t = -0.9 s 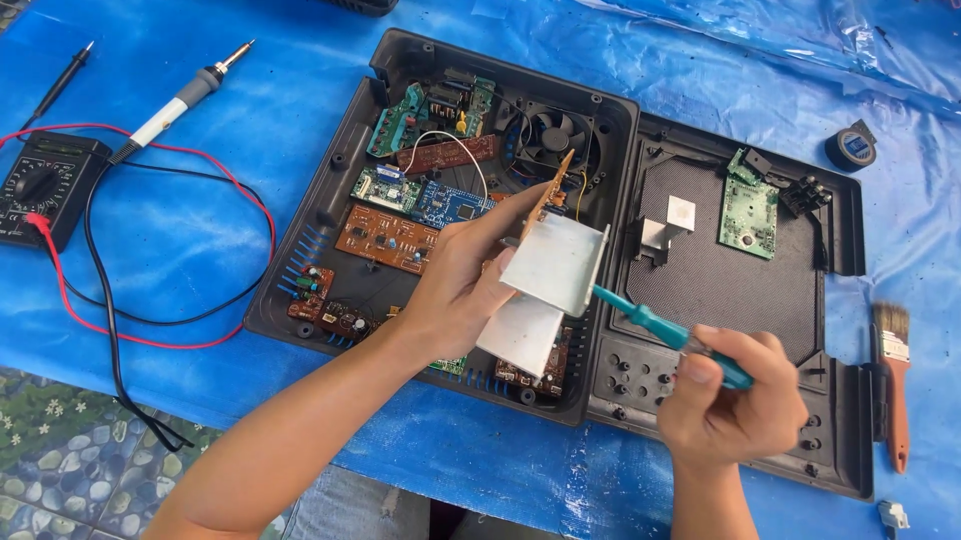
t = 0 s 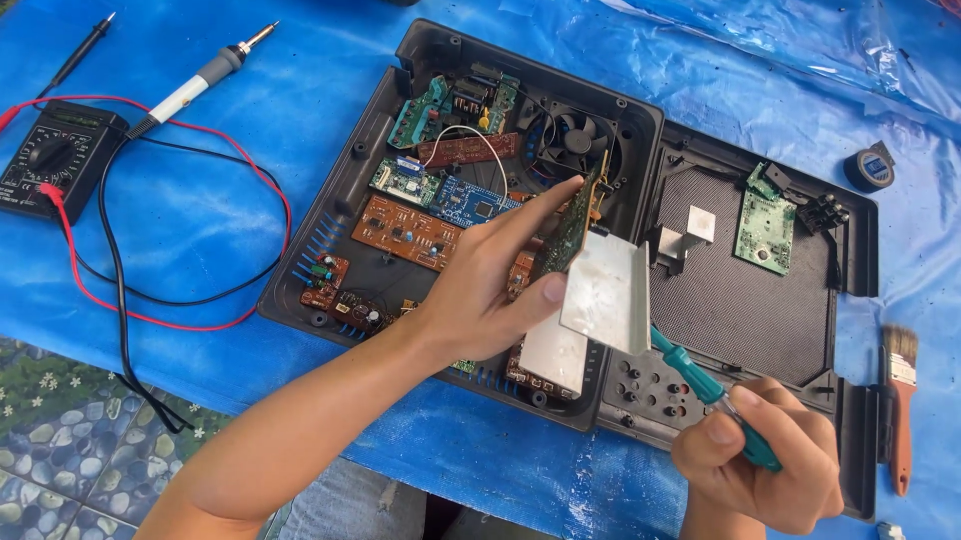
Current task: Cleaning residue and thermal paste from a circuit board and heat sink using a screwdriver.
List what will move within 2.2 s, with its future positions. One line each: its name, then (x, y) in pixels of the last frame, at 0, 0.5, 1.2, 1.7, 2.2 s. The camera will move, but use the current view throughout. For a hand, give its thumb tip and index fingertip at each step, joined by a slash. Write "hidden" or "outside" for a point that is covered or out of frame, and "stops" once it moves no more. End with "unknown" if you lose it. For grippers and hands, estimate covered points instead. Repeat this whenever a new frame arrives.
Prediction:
circuit board with silver heat sink: (598, 273) (606, 280) (612, 278) (616, 276) (589, 238)
teal screwdriver: (709, 391) (713, 380) (722, 361) (728, 372) (696, 347)
left hand: (570, 280)/(578, 182) (581, 283)/(590, 195) (587, 274)/(591, 217) (594, 273)/(598, 219) (576, 260)/(585, 232)
right hand: (738, 404)/(756, 392) (749, 399)/(766, 388) (774, 368)/(781, 367) (778, 379)/(783, 379) (717, 359)/(755, 366)

